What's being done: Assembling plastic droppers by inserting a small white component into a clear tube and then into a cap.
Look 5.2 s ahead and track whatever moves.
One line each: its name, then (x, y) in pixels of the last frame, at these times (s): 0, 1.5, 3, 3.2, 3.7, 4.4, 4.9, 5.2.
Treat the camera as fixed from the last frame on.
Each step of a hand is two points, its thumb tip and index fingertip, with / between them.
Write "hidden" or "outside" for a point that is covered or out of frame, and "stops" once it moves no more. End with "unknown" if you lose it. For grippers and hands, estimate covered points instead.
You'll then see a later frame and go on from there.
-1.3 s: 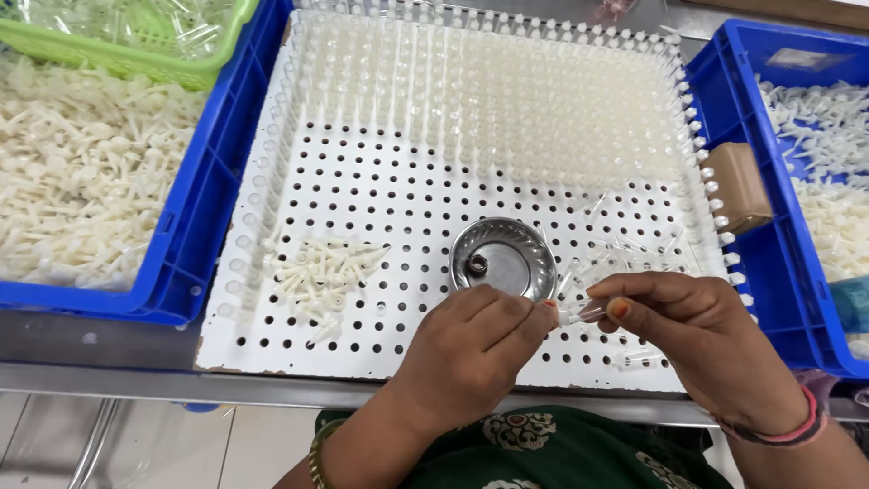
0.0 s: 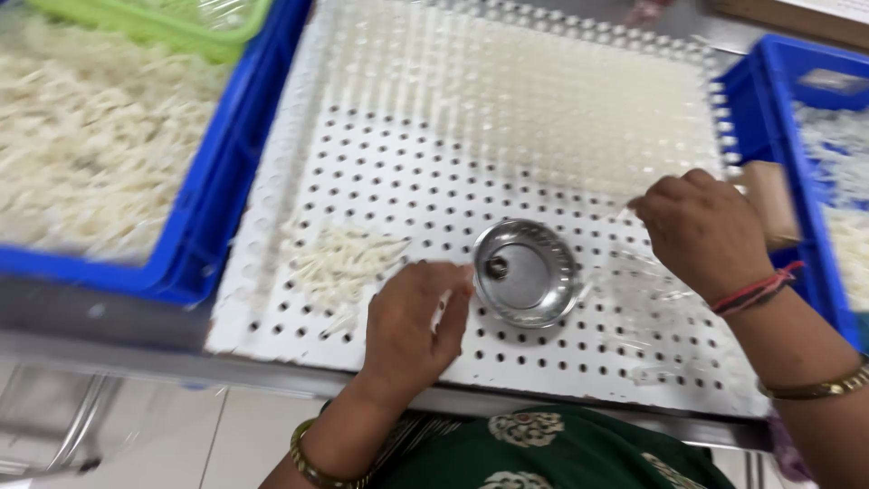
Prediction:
clear plastic tube: hidden (523, 263) (617, 319) (618, 326) (746, 246) hidden hidden hidden
white dropper tip: hidden (481, 309) (578, 331) (591, 335) hidden hidden hidden hidden
clear plastic tube: hidden hidden hidden hidden hidden hidden (603, 227) (530, 260)
left hand: (465, 290)/(466, 270) (474, 323)/(469, 315) (564, 345)/(566, 332) (564, 351)/(582, 330) (568, 352)/(560, 302) (341, 252)/(333, 236) (398, 267)/(402, 268) (413, 257)/(422, 249)
right hand: (647, 209)/(643, 209) (538, 270)/(527, 258) (650, 327)/(631, 304) (650, 327)/(628, 309) (712, 251)/(713, 241) (637, 209)/(619, 193) (605, 247)/(607, 219) (541, 271)/(537, 250)

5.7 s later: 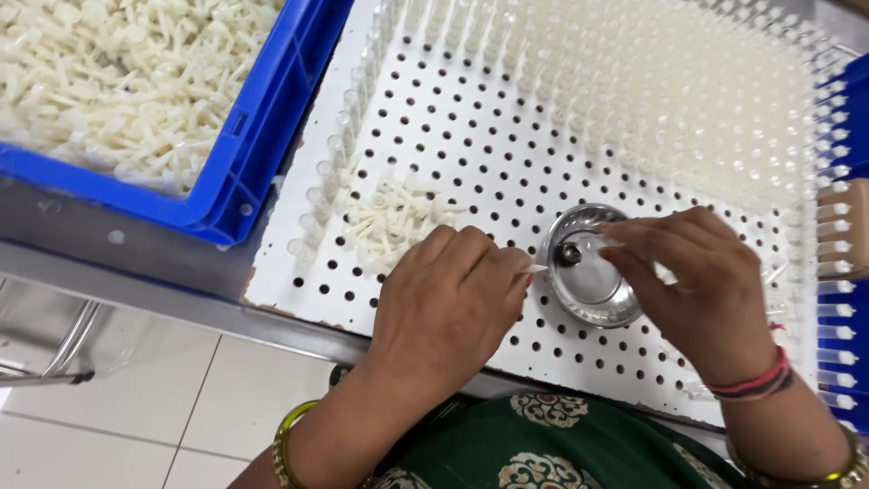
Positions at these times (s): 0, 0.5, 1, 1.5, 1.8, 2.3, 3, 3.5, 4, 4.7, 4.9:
clear plastic tube: (597, 243) (642, 247) (686, 316) (689, 325) (690, 307) hidden hidden hidden hidden hidden hidden
white dropper tip: (535, 269) (550, 289) (666, 332) (729, 346) (712, 316) hidden hidden hidden hidden hidden hidden
clear plastic tube: hidden hidden hidden hidden hidden hidden (700, 259) (716, 262) (643, 272) (608, 252) (606, 254)
white dropper tip: hidden hidden hidden hidden hidden hidden hidden hidden (503, 297) (537, 314) (531, 313)
left hand: (525, 280)/(519, 265) (540, 312)/(529, 310) (644, 344)/(648, 326) (694, 358)/(722, 337) (678, 337)/(713, 307) (569, 294)/(581, 255) (435, 248)/(430, 239) (451, 286)/(436, 279) (499, 320)/(505, 294) (540, 328)/(540, 316) (522, 326)/(526, 316)
right hand: (604, 260)/(604, 235) (651, 265)/(655, 244) (707, 334)/(692, 302) (734, 329)/(697, 311) (726, 315)/(692, 299) (822, 220)/(854, 214) (708, 265)/(733, 249) (730, 268)/(739, 257) (654, 286)/(660, 253) (614, 273)/(611, 241) (616, 272)/(615, 245)

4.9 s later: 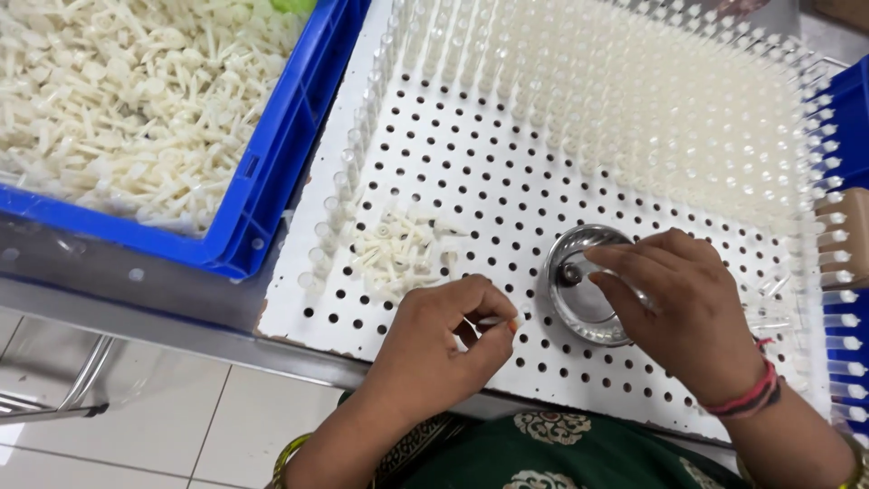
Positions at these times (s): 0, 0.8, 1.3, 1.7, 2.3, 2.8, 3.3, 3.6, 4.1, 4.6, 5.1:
clear plastic tube: (584, 264) (657, 319) (617, 284) hidden hidden hidden hidden hidden hidden hidden hidden
white dropper tip: (513, 322) (641, 333) (586, 295) hidden hidden hidden hidden hidden hidden hidden hidden
clear plastic tube: hidden hidden hidden hidden hidden (696, 283) (610, 274) (579, 268) (645, 301) (617, 291) (621, 154)
white dropper tip: hidden hidden hidden hidden hidden hidden (491, 268) (499, 291) (608, 318) (597, 299) hidden
left hand: (504, 335)/(509, 325) (610, 355)/(627, 325) (579, 313)/(581, 270) (403, 292)/(401, 266) (427, 315)/(416, 299) (456, 284)/(428, 293) (480, 277)/(464, 282) (489, 303)/(490, 284) (593, 325)/(601, 322) (570, 315)/(591, 293) (436, 209)/(436, 184)
right hand: (595, 281)/(592, 254) (698, 320)/(673, 298) (658, 281)/(634, 276) (639, 170)/(667, 155) (681, 315)/(675, 288) (696, 300)/(705, 280) (619, 286)/(615, 266) (595, 286)/(587, 261) (682, 304)/(659, 286) (653, 285)/(625, 274) (619, 158)/(634, 136)

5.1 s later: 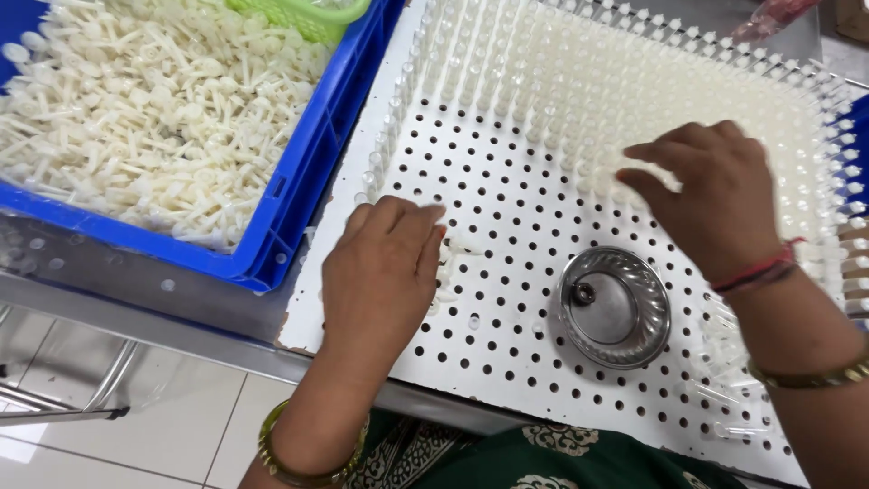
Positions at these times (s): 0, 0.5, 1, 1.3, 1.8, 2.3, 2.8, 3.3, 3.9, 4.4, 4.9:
clear plastic tube: hidden hidden (704, 304) (725, 274) (742, 291) (608, 306) (588, 282) (652, 294) (601, 307) hidden hidden
white dropper tip: hidden hidden hidden (524, 343) (541, 343) (525, 337) (531, 319) (588, 328) (581, 314) hidden hidden
left hand: (439, 228)/(439, 204) (439, 274)/(444, 272) (469, 310)/(492, 279) (518, 355)/(510, 345) (535, 355)/(528, 345) (520, 351)/(516, 340) (521, 336)/(523, 321) (568, 336)/(580, 333) (553, 336)/(579, 305) (438, 255)/(430, 246) (454, 269)/(451, 264)
right hand: (616, 178)/(630, 158) (692, 300)/(696, 277) (711, 314)/(711, 294) (722, 291)/(733, 274) (748, 298)/(785, 289) (618, 318)/(622, 298) (598, 296)/(601, 277) (680, 300)/(676, 286) (637, 303)/(614, 292) (546, 155)/(565, 145) (786, 289)/(795, 278)

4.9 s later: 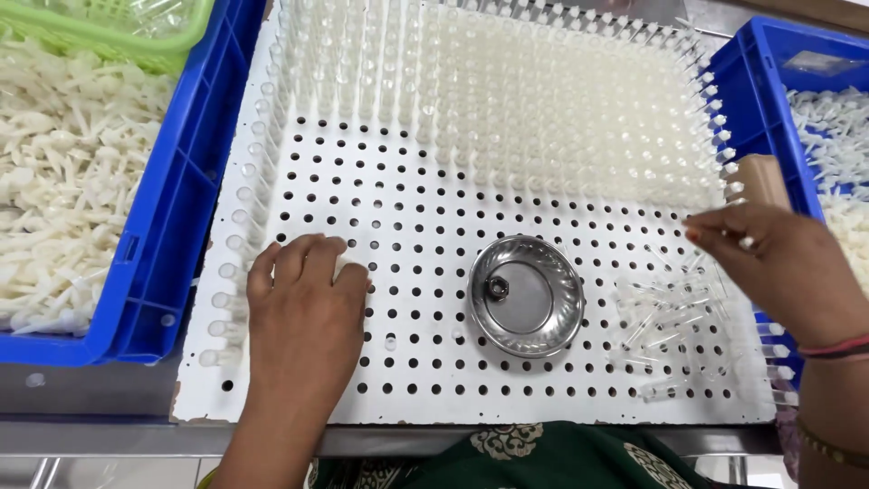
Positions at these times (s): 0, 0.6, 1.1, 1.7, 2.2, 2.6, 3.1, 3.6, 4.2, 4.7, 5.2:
clear plastic tube: hidden (655, 251) (654, 256) (521, 284) (499, 275) (500, 275) (554, 271) (544, 283) hidden hidden hidden
white dropper tip: hidden (433, 335) (442, 345) (436, 337) (431, 329) (432, 330) (526, 291) (519, 298) hidden hidden hidden
left hand: (359, 288)/(356, 284) (425, 338)/(416, 325) (419, 373)/(432, 345) (430, 357)/(427, 351) (427, 346)/(415, 346) (430, 341)/(429, 325) (515, 305)/(519, 292) (493, 325)/(507, 293) (374, 247)/(380, 230) (355, 271)/(371, 249) (405, 278)/(410, 265)
right hand: (689, 239)/(696, 227) (660, 265)/(662, 248) (669, 267)/(670, 254) (544, 287)/(528, 268) (521, 284)/(508, 261) (519, 287)/(509, 265) (582, 274)/(560, 259) (572, 278)/(548, 273) (461, 169)/(468, 145) (456, 151)/(458, 125) (698, 295)/(682, 265)

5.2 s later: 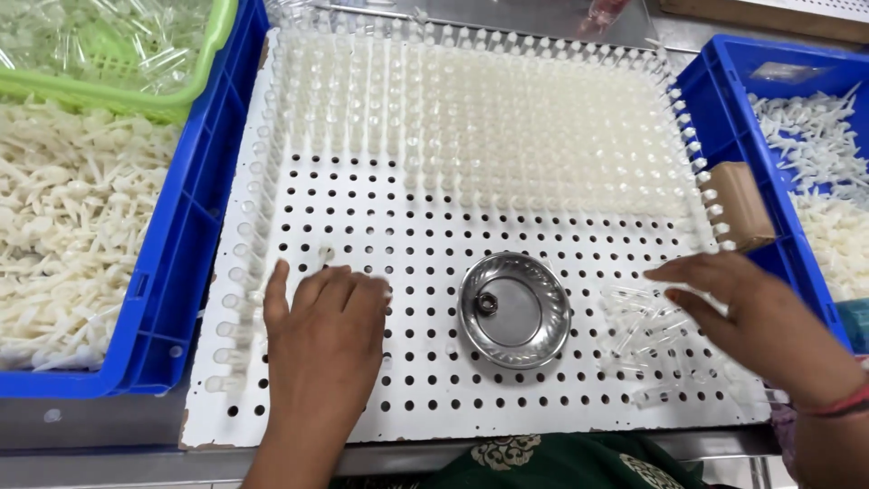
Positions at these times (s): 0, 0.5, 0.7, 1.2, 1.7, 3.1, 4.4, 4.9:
clear plastic tube: hidden hidden (646, 295) (640, 302) (576, 295) (499, 290) (453, 186) hidden
left hand: (376, 303)/(380, 290) (421, 352)/(415, 343) (412, 352)/(406, 348) (427, 353)/(420, 343) (422, 358)/(417, 351) (419, 361)/(416, 344) (272, 232)/(273, 208) (329, 271)/(333, 272)
right hand: (668, 301)/(650, 272) (641, 320)/(637, 293) (662, 311)/(644, 279) (643, 317)/(632, 295) (579, 309)/(580, 279) (513, 303)/(513, 284) (440, 192)/(461, 184) (686, 230)/(686, 218)

